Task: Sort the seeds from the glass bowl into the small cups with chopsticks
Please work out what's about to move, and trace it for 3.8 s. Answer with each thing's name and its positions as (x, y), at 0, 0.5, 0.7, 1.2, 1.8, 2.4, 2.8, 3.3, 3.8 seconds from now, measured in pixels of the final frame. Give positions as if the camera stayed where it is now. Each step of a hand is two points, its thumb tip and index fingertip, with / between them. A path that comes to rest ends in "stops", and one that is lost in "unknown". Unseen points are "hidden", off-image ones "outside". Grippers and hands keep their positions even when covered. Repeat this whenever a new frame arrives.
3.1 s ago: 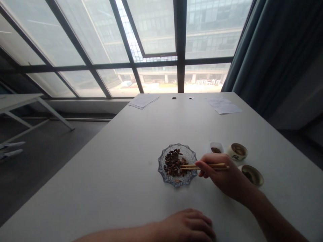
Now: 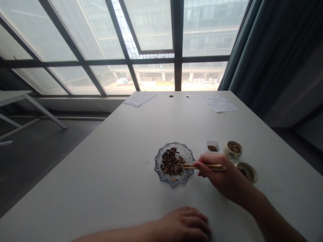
pair of wooden chopsticks: (203, 167) (204, 166) (204, 166) (234, 161) (290, 164) (289, 158) (203, 171) (204, 164) (203, 167)
right hand: (193, 162)/(200, 174) (194, 160)/(205, 174) (195, 158)/(205, 173) (220, 151)/(220, 162) (266, 153)/(271, 163) (265, 147)/(267, 153) (194, 167)/(198, 179) (195, 160)/(200, 173) (194, 161)/(199, 175)

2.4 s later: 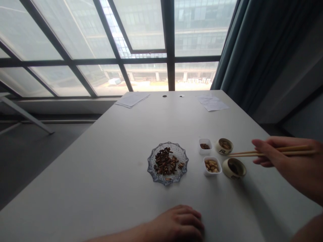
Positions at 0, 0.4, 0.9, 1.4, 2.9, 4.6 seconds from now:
pair of wooden chopsticks: (271, 153) (193, 170) (195, 163) (194, 165) (192, 166) (282, 161)
right hand: (250, 143)/(253, 149) (185, 166)/(190, 178) (186, 159)/(192, 172) (185, 160)/(191, 174) (182, 162)/(193, 176) (262, 149)/(263, 159)

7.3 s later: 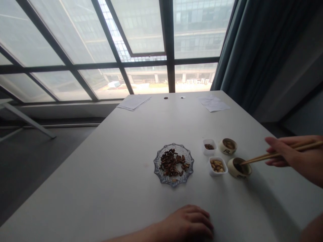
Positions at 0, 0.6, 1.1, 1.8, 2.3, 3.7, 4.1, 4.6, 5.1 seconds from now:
pair of wooden chopsticks: (282, 153) (243, 155) (186, 170) (214, 156) hidden (184, 170) (185, 169) (194, 162) hidden
right hand: (257, 142)/(261, 149) (229, 146)/(225, 152) (179, 166)/(183, 176) (208, 145)/(206, 152) unknown

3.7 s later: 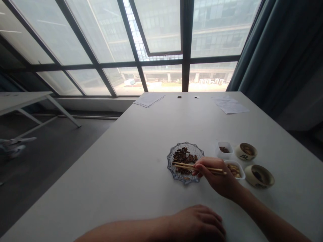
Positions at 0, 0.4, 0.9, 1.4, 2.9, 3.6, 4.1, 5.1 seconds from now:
pair of wooden chopsticks: (199, 168) (200, 167) (211, 161) hidden (201, 167) outside (317, 166) (200, 167)
right hand: (195, 165)/(195, 174) (196, 163)/(197, 173) (210, 152)/(205, 161) unknown

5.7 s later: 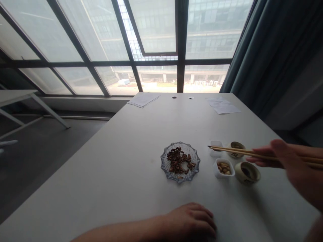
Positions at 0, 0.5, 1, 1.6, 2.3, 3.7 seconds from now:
pair of wooden chopsticks: (240, 163) (291, 160) (247, 156) (197, 168) (193, 167) (310, 162)

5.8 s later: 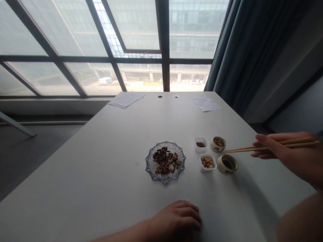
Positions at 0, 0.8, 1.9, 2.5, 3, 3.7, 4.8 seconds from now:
pair of wooden chopsticks: (271, 147) (182, 164) hidden (183, 172) (182, 170) (185, 171) (277, 154)
right hand: (251, 134)/(251, 141) (176, 162)/(177, 171) unknown

